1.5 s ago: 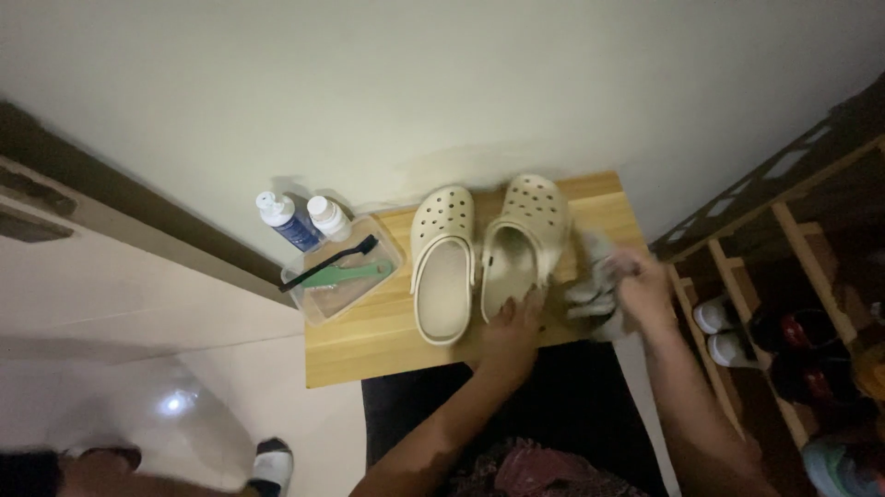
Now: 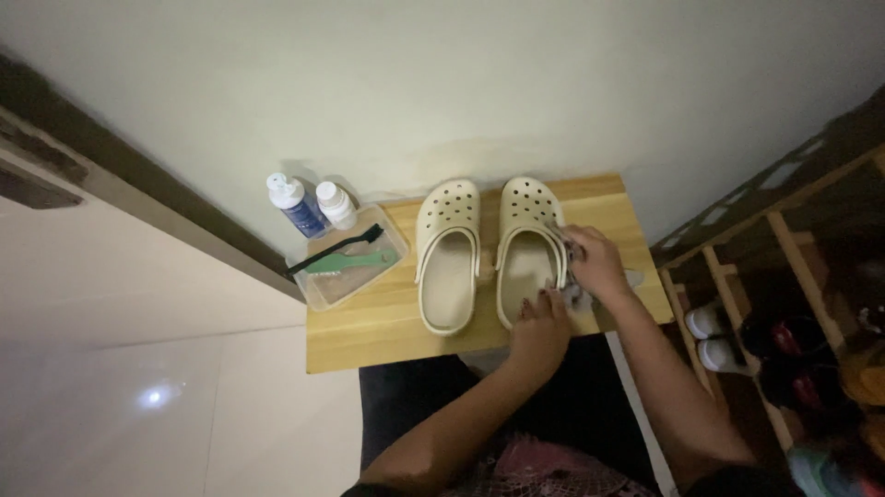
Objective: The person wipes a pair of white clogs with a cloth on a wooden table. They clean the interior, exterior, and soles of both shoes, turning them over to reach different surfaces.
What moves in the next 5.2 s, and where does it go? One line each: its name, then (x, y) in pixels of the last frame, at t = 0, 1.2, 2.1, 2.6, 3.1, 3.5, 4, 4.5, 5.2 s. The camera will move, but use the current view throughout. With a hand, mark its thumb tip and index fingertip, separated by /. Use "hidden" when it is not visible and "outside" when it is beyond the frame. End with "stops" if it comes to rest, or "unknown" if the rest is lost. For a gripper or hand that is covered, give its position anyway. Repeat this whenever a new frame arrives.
light grey cloth: (581, 276) (585, 239) (544, 241) (567, 257) (537, 243) (573, 231) (571, 236) (572, 264) (545, 223)
left hand: (557, 318)/(552, 291) (539, 254)/(541, 226) (524, 331)/(521, 310) (526, 320)/(527, 312) (532, 321)/(540, 319) stops
right hand: (578, 258)/(560, 232) (570, 212)/(559, 194) (522, 221)/(507, 207) (549, 249)/(545, 224) (533, 232)/(521, 206) (567, 199)/(577, 183) (562, 214)/(589, 209) (551, 254)/(549, 232) (510, 236)/(513, 214)

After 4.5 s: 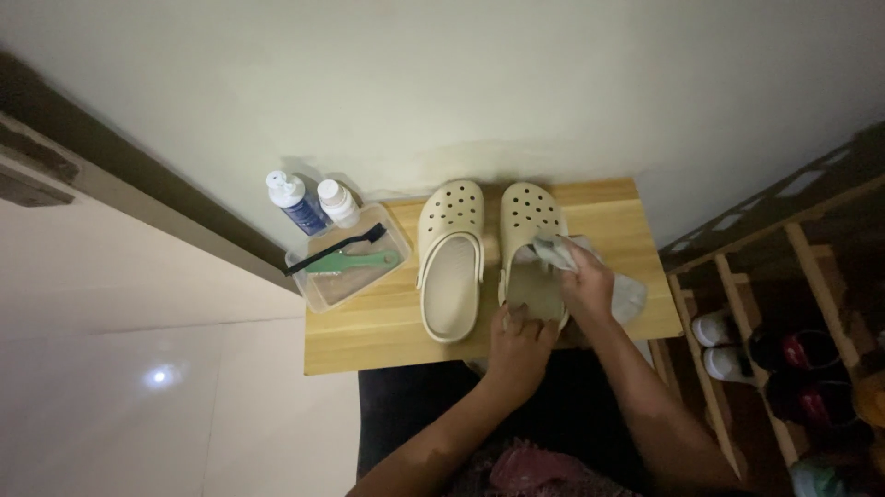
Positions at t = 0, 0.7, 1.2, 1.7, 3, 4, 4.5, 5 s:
light grey cloth: (588, 273) (561, 229) (551, 231) (571, 235) (600, 229) (581, 290) stops
right hand: (566, 263)/(564, 239) (523, 242)/(526, 219) (492, 247)/(514, 246) (555, 235)/(558, 215) (612, 194)/(612, 200) (548, 282)/(559, 268) (572, 274)/(575, 273) (551, 282)/(565, 261)

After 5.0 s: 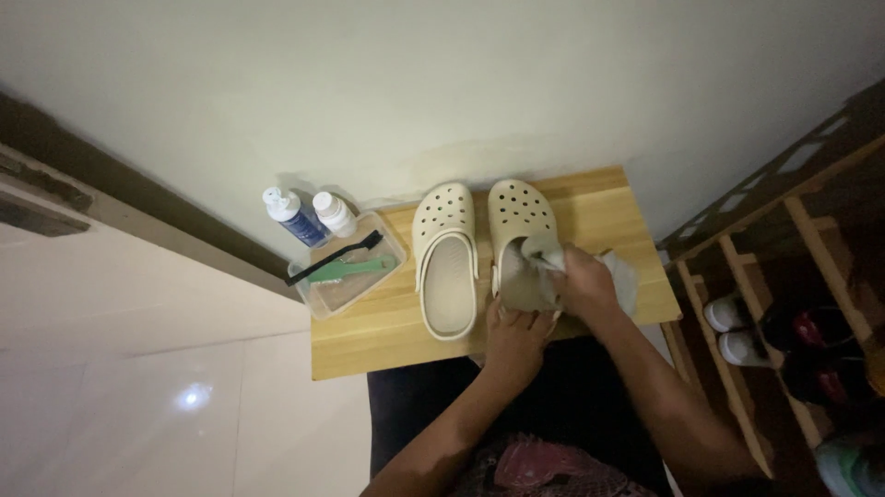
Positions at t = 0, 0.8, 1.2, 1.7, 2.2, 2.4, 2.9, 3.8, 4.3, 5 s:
cream-white clog: (526, 253) (534, 265) (525, 271) (534, 280) (533, 273) (527, 263) stops
light grey cloth: (578, 272) (652, 266) (562, 243) (582, 232) (580, 225) (554, 202) (492, 233) (520, 217) (458, 236) (453, 221)
left hand: (548, 324)/(547, 316) (543, 245)/(546, 232) (521, 240)/(531, 230) (527, 244)/(539, 236) (518, 242)/(523, 216) (479, 249)/(487, 220) (430, 266)/(416, 239) (421, 271)/(425, 254) (427, 277)/(428, 271) (429, 269)/(430, 257)
right hand: (552, 270)/(565, 248) (668, 235)/(674, 236) (561, 264)/(558, 230) (572, 239)/(583, 219) (579, 230)/(577, 215) (538, 218)/(553, 192) (449, 235)/(459, 218) (485, 215)/(493, 221) (435, 252)/(446, 248) (453, 204)/(462, 194)

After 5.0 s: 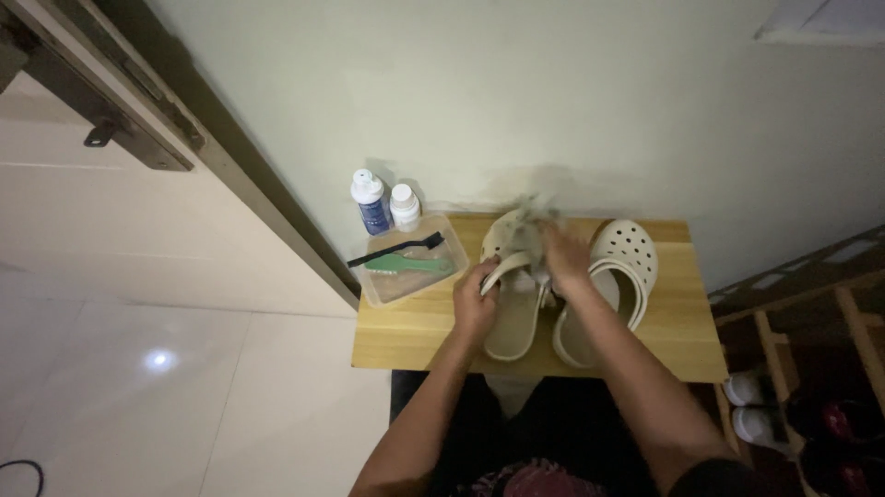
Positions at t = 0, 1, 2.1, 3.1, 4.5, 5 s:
cream-white clog: (610, 293) (610, 293) (610, 293) (610, 293) (635, 296) (623, 292)
cream-white clog: (514, 284) (520, 294) (519, 284) (527, 282) stops
light grey cloth: (532, 237) (525, 246) (577, 222) (547, 239) (663, 239) (634, 259)
left hand: (496, 279)/(500, 268) (495, 288)/(499, 278) (498, 321)/(489, 322) (493, 360)/(490, 316) (648, 269)/(643, 253) (611, 352)/(612, 353)
right hand: (540, 221)/(546, 213) (519, 263)/(523, 244) (579, 202)/(579, 203) (545, 242)/(547, 242) (643, 226)/(655, 212) (630, 263)/(641, 239)

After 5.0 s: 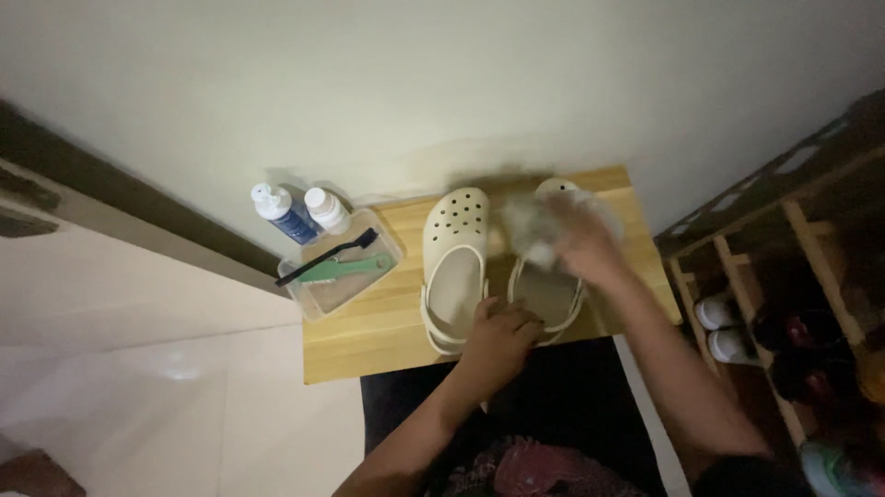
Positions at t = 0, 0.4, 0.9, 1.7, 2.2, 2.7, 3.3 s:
cream-white clog: (549, 261) (551, 266) (560, 272) (560, 272) (560, 272) (540, 280) (535, 283)
cream-white clog: (455, 269) (455, 269) (461, 281) (464, 279) (464, 283) stops
light grey cloth: (553, 226) (541, 220) (479, 236) (509, 233) (680, 220) (543, 237) (570, 266)
left hand: (539, 328)/(541, 329) (535, 338)/(541, 331) (454, 330)/(420, 286) (457, 330)/(424, 286) (457, 333)/(426, 291) (460, 334)/(432, 288) (496, 340)/(499, 315)
right hand: (548, 232)/(557, 203) (537, 223)/(545, 210) (450, 243)/(459, 240) (509, 227)/(548, 224) (668, 234)/(703, 207) (554, 236)/(564, 226) (560, 296)/(566, 256)

